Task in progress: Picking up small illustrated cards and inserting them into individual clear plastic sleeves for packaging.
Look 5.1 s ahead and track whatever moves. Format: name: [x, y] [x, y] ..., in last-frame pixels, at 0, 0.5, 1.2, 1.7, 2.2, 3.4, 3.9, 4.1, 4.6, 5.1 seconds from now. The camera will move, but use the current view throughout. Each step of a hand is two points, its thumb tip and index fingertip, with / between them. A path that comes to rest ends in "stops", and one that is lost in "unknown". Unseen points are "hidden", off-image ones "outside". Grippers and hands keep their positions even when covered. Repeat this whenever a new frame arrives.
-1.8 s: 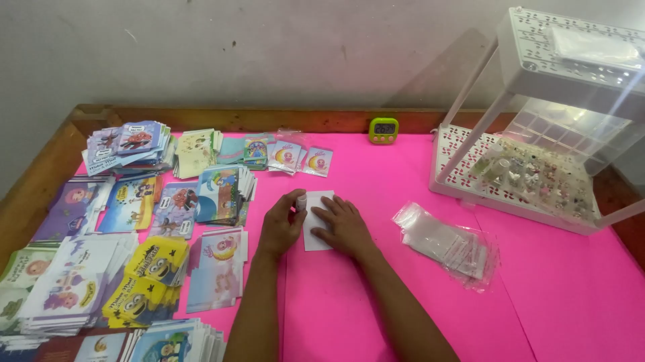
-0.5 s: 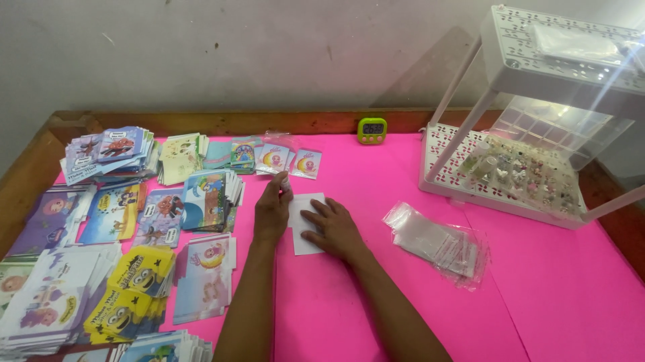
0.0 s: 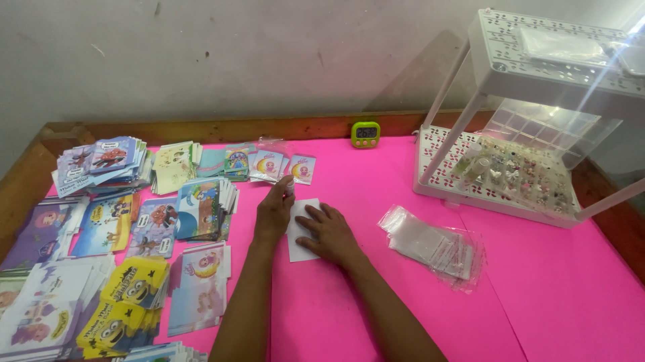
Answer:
glue stick: [289, 189] [308, 187] [307, 196] [248, 181] [244, 188] stops
left hand: [292, 198]/[290, 177] [309, 195]/[311, 175] [302, 202]/[300, 189] [254, 187]/[234, 169] [244, 203]/[231, 197] [285, 214]/[289, 204] [287, 228]/[291, 205] [289, 228]/[289, 195] [285, 228]/[290, 196] [286, 225]/[298, 212]
right hand: [299, 241]/[298, 220] [298, 241]/[300, 221] [299, 242]/[298, 220] [301, 238]/[299, 220] [295, 238]/[307, 206] [300, 236]/[306, 213] [301, 236]/[305, 214] [301, 236]/[305, 214] [302, 232]/[309, 204] [303, 233]/[308, 213]

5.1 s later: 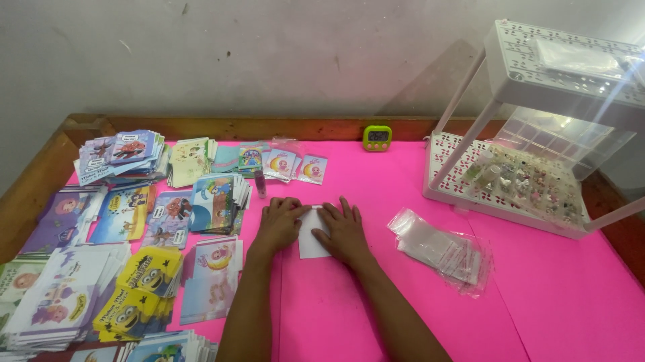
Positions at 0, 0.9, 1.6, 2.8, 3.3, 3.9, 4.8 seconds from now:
moon-print card with white back: [313, 231] [313, 231] [315, 230] [315, 215] [313, 216] [313, 217] [314, 224]
left hand: [297, 222]/[309, 210] [293, 222]/[305, 212] [291, 238]/[303, 210] [299, 223]/[296, 209] [313, 223]/[298, 194] [300, 222]/[299, 199] [296, 225]/[302, 214]
right hand: [313, 230]/[318, 211] [314, 256]/[316, 214] [316, 245]/[315, 217] [325, 223]/[333, 192] [325, 226]/[319, 213] [325, 226]/[320, 213] [327, 232]/[329, 195]

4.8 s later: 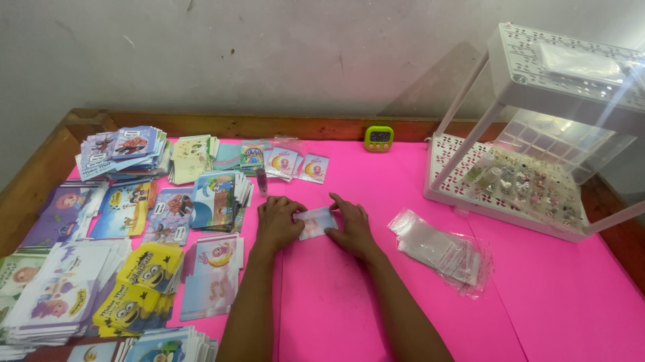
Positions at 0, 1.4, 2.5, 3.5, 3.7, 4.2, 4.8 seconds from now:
moon-print card with white back: [315, 222] [320, 221] [313, 219] [317, 199] [315, 194] [313, 188] [315, 194]
clear plastic sleeve: hidden hidden [307, 207] [323, 236] [322, 236] [325, 237] [328, 238]
left hand: [298, 223]/[303, 212] [305, 218]/[309, 205] [310, 204]/[305, 219] [305, 203]/[312, 200] [310, 204]/[311, 199] [309, 207]/[310, 200] [309, 213]/[307, 210]
right hand: [328, 230]/[331, 194] [350, 217]/[365, 202] [324, 221]/[319, 222] [330, 218]/[330, 205] [330, 219]/[331, 206] [329, 222]/[329, 209] [331, 215]/[330, 206]

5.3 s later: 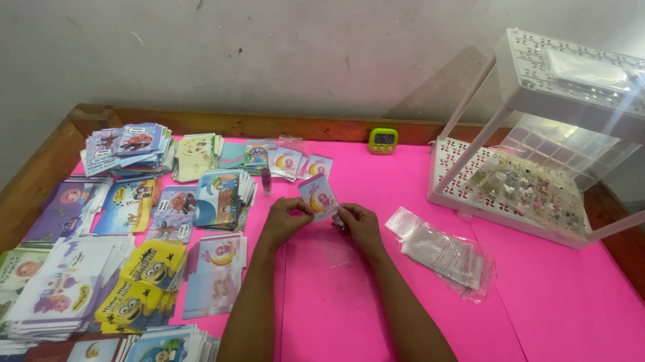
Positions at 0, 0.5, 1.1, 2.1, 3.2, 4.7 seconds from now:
moon-print card with white back: [319, 198] [323, 206] [323, 207] [325, 219] [325, 230] [328, 233]
clear plastic sleeve: [334, 242] [339, 244] [337, 243] [335, 240] [326, 241] [327, 230]
left hand: [311, 217]/[312, 214] [313, 222]/[313, 197] [310, 222]/[307, 188] [312, 217]/[312, 201] [315, 218]/[314, 209] [314, 213]/[315, 208]
right hand: [338, 210]/[334, 208] [341, 212]/[340, 204] [339, 219]/[342, 198] [334, 224]/[340, 197] [328, 230]/[331, 201] [328, 232]/[331, 202]

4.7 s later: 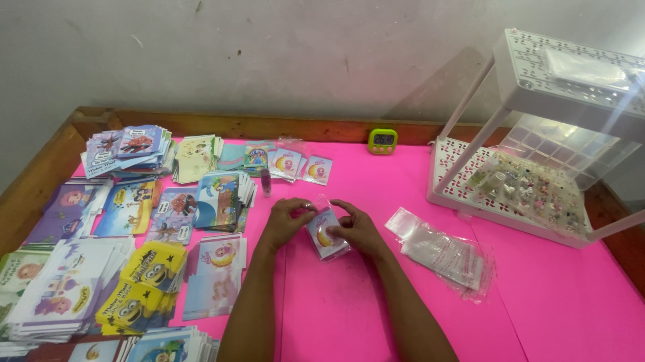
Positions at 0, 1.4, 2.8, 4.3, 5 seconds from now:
moon-print card with white back: [328, 234] [330, 238] [324, 194] [324, 166] [324, 169]
clear plastic sleeve: [326, 231] [329, 236] [324, 191] [325, 163] [324, 167]
left hand: [314, 214]/[315, 209] [320, 219]/[319, 215] [307, 208]/[304, 191] [326, 182]/[322, 188] [315, 191]/[320, 190]
right hand: [328, 233]/[331, 203] [330, 232]/[331, 203] [339, 217]/[342, 195] [341, 216]/[338, 202] [340, 216]/[338, 202]

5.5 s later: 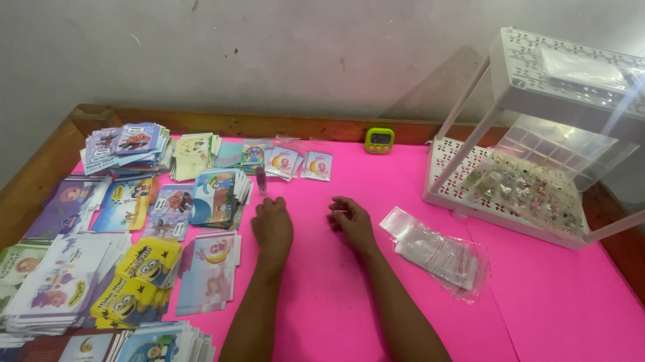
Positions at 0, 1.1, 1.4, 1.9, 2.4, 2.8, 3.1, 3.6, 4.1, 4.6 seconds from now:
glue stick: [261, 181] [261, 181] [261, 181] [261, 181] [260, 178] [259, 174] [265, 180] [285, 192] [293, 190] [284, 198]
moon-print card with white back: [206, 274] [207, 275] [294, 240] [307, 234] [307, 232] [306, 233] [308, 228] stops
left hand: [278, 213]/[281, 207] [256, 218]/[259, 208] [303, 216]/[304, 196] [290, 209]/[288, 199] [270, 197]/[251, 184] [262, 190]/[251, 177] [265, 185]/[258, 177] [285, 186]/[284, 177] [296, 190]/[294, 177] [285, 192]/[286, 181]
right hand: [335, 214]/[333, 201] [337, 214]/[334, 201] [336, 213]/[333, 201] [333, 217]/[338, 198] [325, 223]/[330, 203] [320, 230]/[322, 209] [310, 241]/[315, 218] stops

